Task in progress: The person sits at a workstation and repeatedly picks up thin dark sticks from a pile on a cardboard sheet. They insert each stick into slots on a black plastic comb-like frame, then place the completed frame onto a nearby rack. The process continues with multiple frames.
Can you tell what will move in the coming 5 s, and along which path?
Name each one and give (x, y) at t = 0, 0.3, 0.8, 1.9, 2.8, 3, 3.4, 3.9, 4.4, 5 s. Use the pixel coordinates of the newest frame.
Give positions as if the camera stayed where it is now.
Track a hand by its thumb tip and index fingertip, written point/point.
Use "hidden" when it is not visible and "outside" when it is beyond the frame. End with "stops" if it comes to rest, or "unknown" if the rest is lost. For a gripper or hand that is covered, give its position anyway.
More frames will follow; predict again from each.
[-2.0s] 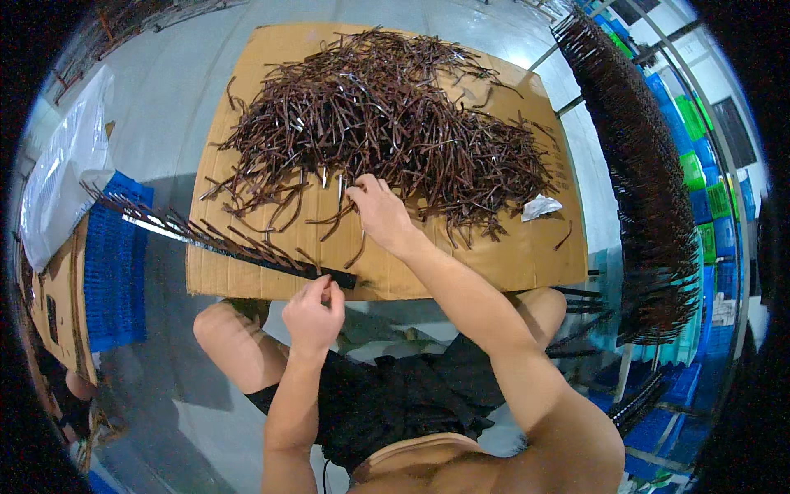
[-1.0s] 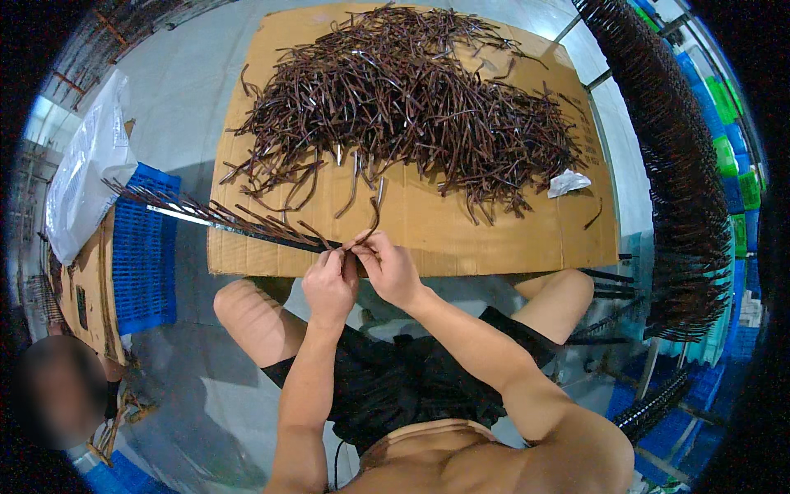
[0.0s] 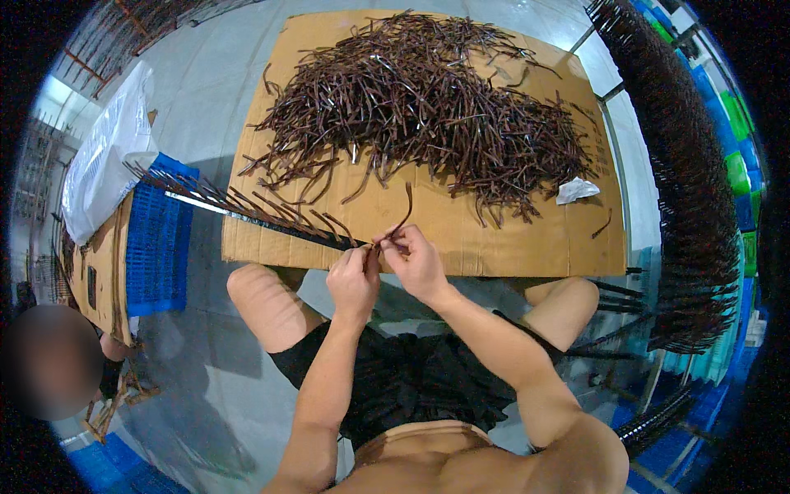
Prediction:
black comb-like frame: (253, 219) (255, 218) (249, 219) (264, 219) (371, 234) (363, 239) (572, 354) (677, 378) (683, 347) (683, 347)
thin dark brown stick: (405, 217) (388, 223) (399, 222) hidden hidden hidden hidden hidden hidden hidden
left hand: (373, 252)/(369, 250) (370, 252)/(367, 251) (372, 253)/(367, 253) (372, 264)/(361, 255) (212, 220)/(207, 209) (178, 253)/(175, 233) (416, 320)/(419, 296) (516, 396)/(525, 391) (509, 358)/(514, 355) (519, 376)/(532, 364)
right hand: (384, 240)/(386, 235) (376, 247)/(378, 239) (378, 244)/(381, 236) (376, 246)/(379, 241) (358, 247)/(345, 254) (350, 248)/(340, 243) (560, 359)/(563, 347) (679, 364)/(675, 355) (664, 372)/(664, 377) (688, 392)/(693, 393)

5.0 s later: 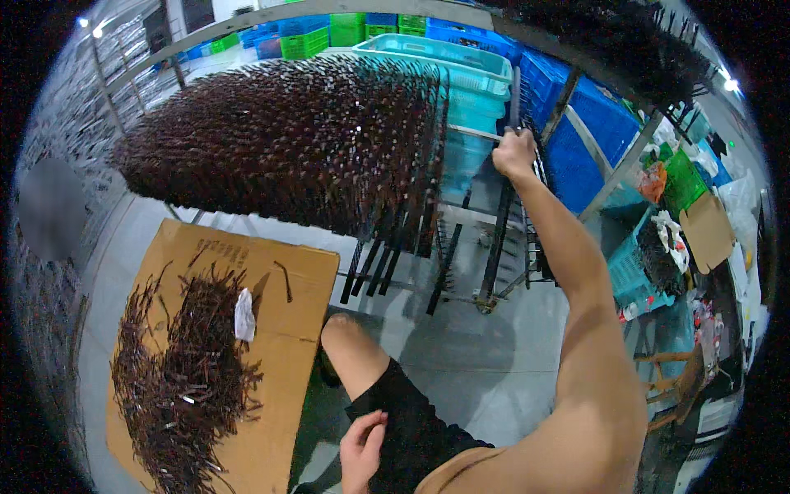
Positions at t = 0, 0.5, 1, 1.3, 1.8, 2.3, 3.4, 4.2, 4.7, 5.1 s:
black comb-like frame: (509, 179) (440, 379) (267, 452) (276, 455) (276, 463) (264, 475) (260, 477) (264, 470) (263, 473) (264, 484)
thin dark brown stick: hidden hidden hidden hidden hidden (237, 470) outside outside outside outside
left hand: (387, 428)/(382, 411) (361, 474)/(354, 462) outside outside outside outside outside outside outside outside
right hand: (507, 149)/(512, 138) (441, 351)/(465, 301) (266, 424)/(251, 398) (283, 430)/(285, 435) (222, 479)/(218, 478) (223, 465)/(220, 464) outside outside outside outside

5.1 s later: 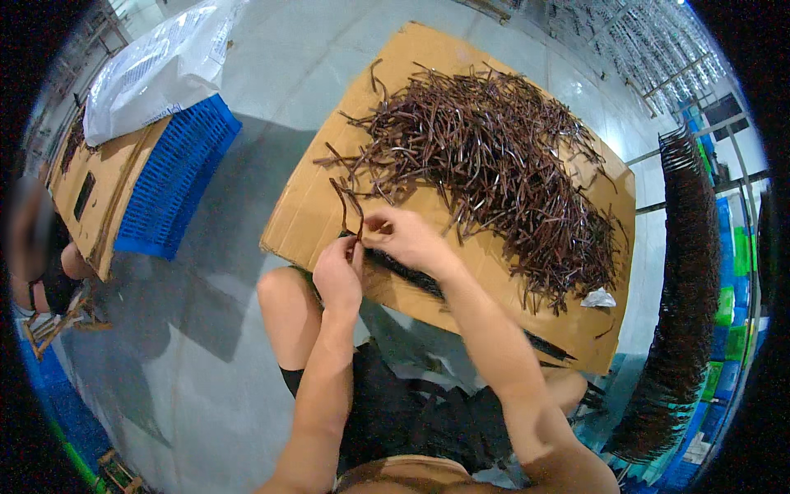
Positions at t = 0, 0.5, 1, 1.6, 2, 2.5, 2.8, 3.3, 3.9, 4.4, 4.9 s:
black comb-like frame: (438, 290) (441, 290) (461, 297) (445, 292) (448, 291) (462, 298) (436, 288) (417, 272) (409, 267) (409, 265) (408, 272)
thin dark brown stick: (343, 204) (337, 197) (339, 195) (334, 198) (340, 193) (329, 190) (330, 190) (355, 184) (352, 178) (317, 173) (318, 176)
thin dark brown stick: (358, 211) (355, 204) (357, 203) (350, 205) (357, 200) (346, 197) (348, 197) (371, 194) (369, 188) (335, 179) (335, 180)
thin dark brown stick: hidden (408, 205) (399, 209) (366, 212) (373, 208) (362, 207) (364, 205) (384, 208) (385, 200) (350, 187) (350, 189)
thin dark brown stick: hidden hidden hidden hidden (444, 198) (404, 217) (376, 213) (397, 220) (397, 211) (367, 196) (367, 199)
thin dark brown stick: hidden hidden hidden hidden hidden hidden hidden hidden (410, 219) (380, 209) (380, 214)
thin dark brown stick: hidden hidden hidden hidden hidden hidden hidden hidden hidden (358, 159) (383, 190)
left hand: (357, 245)/(353, 244) (369, 243)/(360, 239) (366, 247)/(362, 245) (368, 248)/(362, 247) (386, 248)/(376, 246) (374, 247)/(370, 248) (372, 248)/(367, 248) (393, 251)/(384, 250) (390, 249)/(386, 244) (384, 247)/(378, 240) (383, 248)/(376, 246)
right hand: (376, 228)/(377, 219) (411, 215)/(413, 204) (376, 232)/(378, 225) (400, 231)/(396, 215) (447, 229)/(446, 218) (394, 231)/(395, 225) (381, 233)/(380, 224) (384, 205)/(388, 206) (397, 240)/(398, 232) (368, 167)/(369, 155) (382, 201)/(386, 198)

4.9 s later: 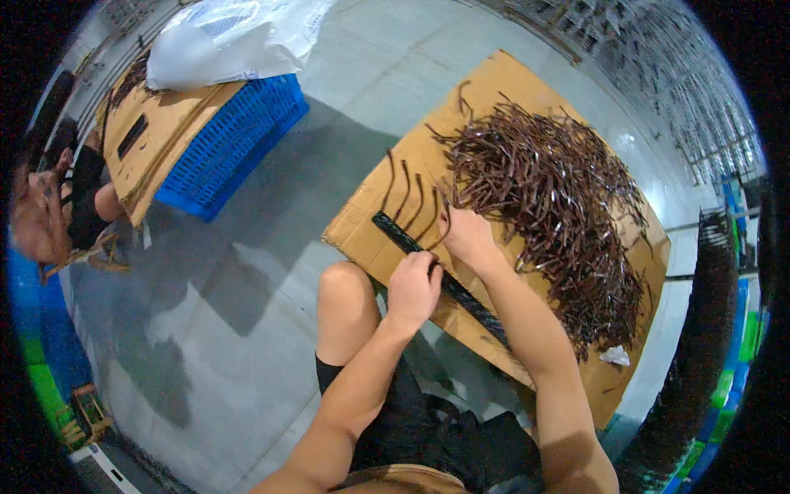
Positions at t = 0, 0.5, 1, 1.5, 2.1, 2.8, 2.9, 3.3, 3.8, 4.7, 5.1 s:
black comb-like frame: (459, 294) (477, 302) (466, 296) (447, 284) (463, 297) (462, 301) (456, 289) (455, 302) (455, 293) (454, 319) (454, 319)
thin dark brown stick: (391, 180) (385, 178) (384, 176) (391, 171) (398, 165) (384, 166) stops
thin dark brown stick: (407, 189) (400, 186) (401, 186) (406, 181) (411, 176) (399, 176) stops
thin dark brown stick: (421, 201) (413, 198) (414, 197) (419, 192) (424, 186) (412, 186) stops
thin dark brown stick: (434, 215) (428, 209) (428, 210) (432, 204) (436, 198) (425, 198) (424, 198) (417, 198) (419, 200) stops
thin dark brown stick: (444, 232) (441, 223) (442, 225) (444, 220) (446, 214) (437, 213) (435, 213) (430, 213) (429, 216) (429, 224) (429, 224)
thin dark brown stick: (448, 209) (472, 233) (466, 246) (433, 202) (477, 232) (489, 244) (480, 236) (452, 235) (457, 245) (487, 244) (500, 266)
left hand: (440, 266)/(434, 262) (440, 263)/(434, 257) (437, 264)/(433, 261) (426, 256)/(421, 262) (449, 261)/(440, 257) (440, 266)/(436, 263) (437, 260)/(430, 258) (438, 265)/(434, 260) (442, 265)/(436, 258) (458, 270)/(461, 271) (463, 284)/(468, 288)
right hand: (445, 219)/(449, 217) (477, 238)/(471, 235) (453, 250)/(459, 249) (444, 208)/(446, 205) (474, 239)/(478, 230) (472, 249)/(474, 241) (466, 246)/(471, 237) (444, 258)/(448, 244) (452, 252)/(459, 244) (469, 256)/(475, 249) (477, 278)/(483, 270)

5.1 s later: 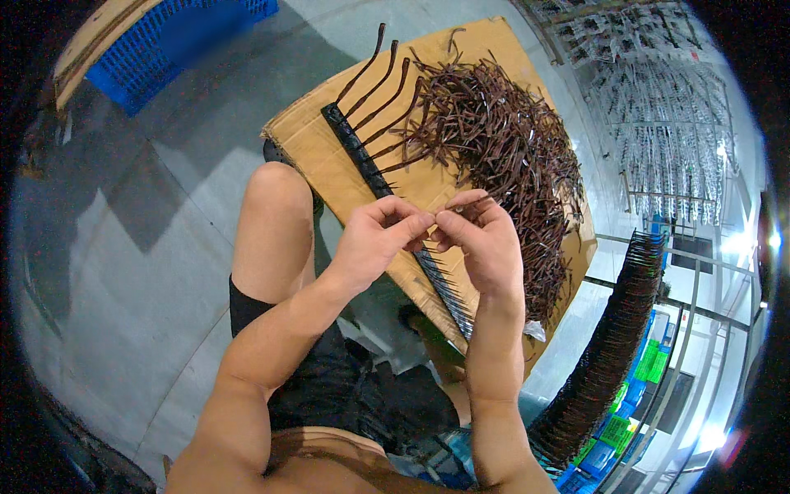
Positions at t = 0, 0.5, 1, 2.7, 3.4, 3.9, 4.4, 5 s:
black comb-like frame: (426, 259) (426, 259) (407, 230) (447, 233) (450, 241) (429, 252) (408, 250) (426, 246)
thin dark brown stick: (364, 68) (364, 68) (364, 66) (353, 55) (361, 56) (374, 55) (367, 51) (357, 46)
thin dark brown stick: (380, 83) (380, 83) (379, 81) (368, 68) (375, 70) hidden hidden (372, 57)
thin dark brown stick: (393, 98) (393, 98) (391, 98) (378, 83) (385, 85) hidden hidden (384, 70)
thin dark brown stick: (404, 116) (404, 116) (401, 118) (390, 97) (397, 99) hidden hidden (395, 84)
thin dark brown stick: (405, 142) (405, 142) (403, 141) (401, 115) (408, 117) hidden hidden (405, 100)
thin dark brown stick: (469, 203) (441, 180) (430, 180) (385, 135) (395, 132) hidden hidden (403, 114)
thin dark brown stick: hidden hidden hidden (396, 156) (408, 151) hidden hidden (411, 135)
thin dark brown stick: hidden hidden hidden hidden (437, 177) (465, 234) (453, 235) (466, 196)
left hand: (425, 213)/(426, 219) (398, 212)/(392, 214) (395, 194)/(388, 183) (391, 191)/(382, 182) (397, 192)/(390, 183) (408, 186)/(399, 174) (382, 179)/(379, 174) (393, 174)/(389, 170)
right hand: (444, 209)/(448, 203) (419, 188)/(424, 186) (410, 186)/(417, 184) (420, 156)/(425, 156) (424, 192)/(430, 185) (454, 236)/(453, 231) (440, 233)/(441, 228) (438, 196)/(437, 188)

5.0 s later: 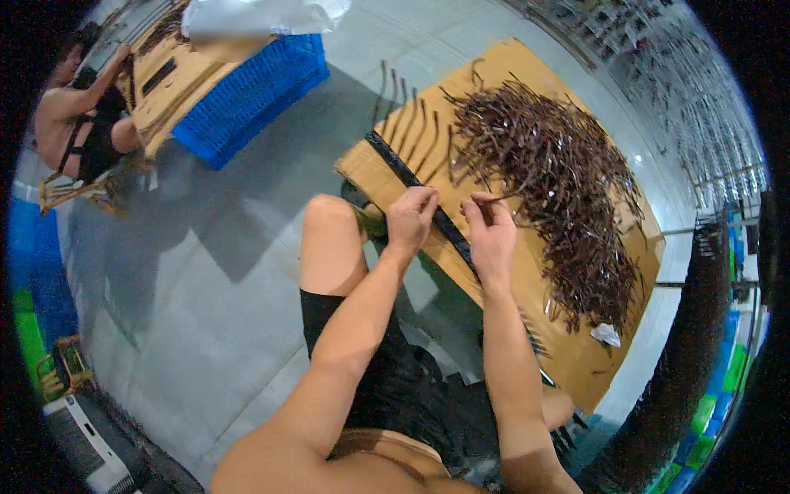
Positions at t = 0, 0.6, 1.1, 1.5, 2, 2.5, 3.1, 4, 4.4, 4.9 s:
black comb-like frame: (456, 237) (452, 237) (451, 242) (450, 239) (450, 235) (457, 242) (451, 234) (435, 227) (445, 237) (446, 240)
thin dark brown stick: (393, 103) (392, 104) (392, 106) (393, 104) (399, 106) (406, 108) (396, 108) (382, 107) stops
thin dark brown stick: (404, 110) (403, 111) (403, 112) (405, 112) (411, 114) (416, 115) (407, 116) (391, 116) stops
thin dark brown stick: (413, 119) (413, 120) (413, 121) (416, 121) (422, 123) (428, 125) (417, 126) (401, 127) stops
thin dark brown stick: (423, 128) (424, 131) (424, 133) (427, 132) (432, 134) (437, 136) (426, 136) (410, 137) stops
thin dark brown stick: (433, 143) (434, 145) (434, 146) (439, 147) (443, 150) (446, 152) (437, 151) (421, 150) stops
thin dark brown stick: (496, 199) (466, 182) (461, 182) (462, 182) (460, 185) (466, 184) (461, 183) (448, 172) (443, 182) (443, 180)
left hand: (436, 195)/(433, 193) (431, 200)/(430, 193) (432, 199)/(427, 195) (433, 199)/(429, 195) (439, 198)/(434, 194) (439, 198)/(435, 193) (435, 198)/(431, 195) (424, 202)/(423, 194) (428, 213)/(422, 206) (435, 213)/(430, 207)
right hand: (471, 203)/(471, 198) (457, 187)/(458, 183) (443, 190)/(448, 187) (440, 193)/(446, 189) (446, 194)/(449, 187) (449, 194)/(453, 191) (448, 191)/(451, 182) (430, 194)/(434, 189) (447, 175)/(452, 172) (451, 198)/(454, 199)

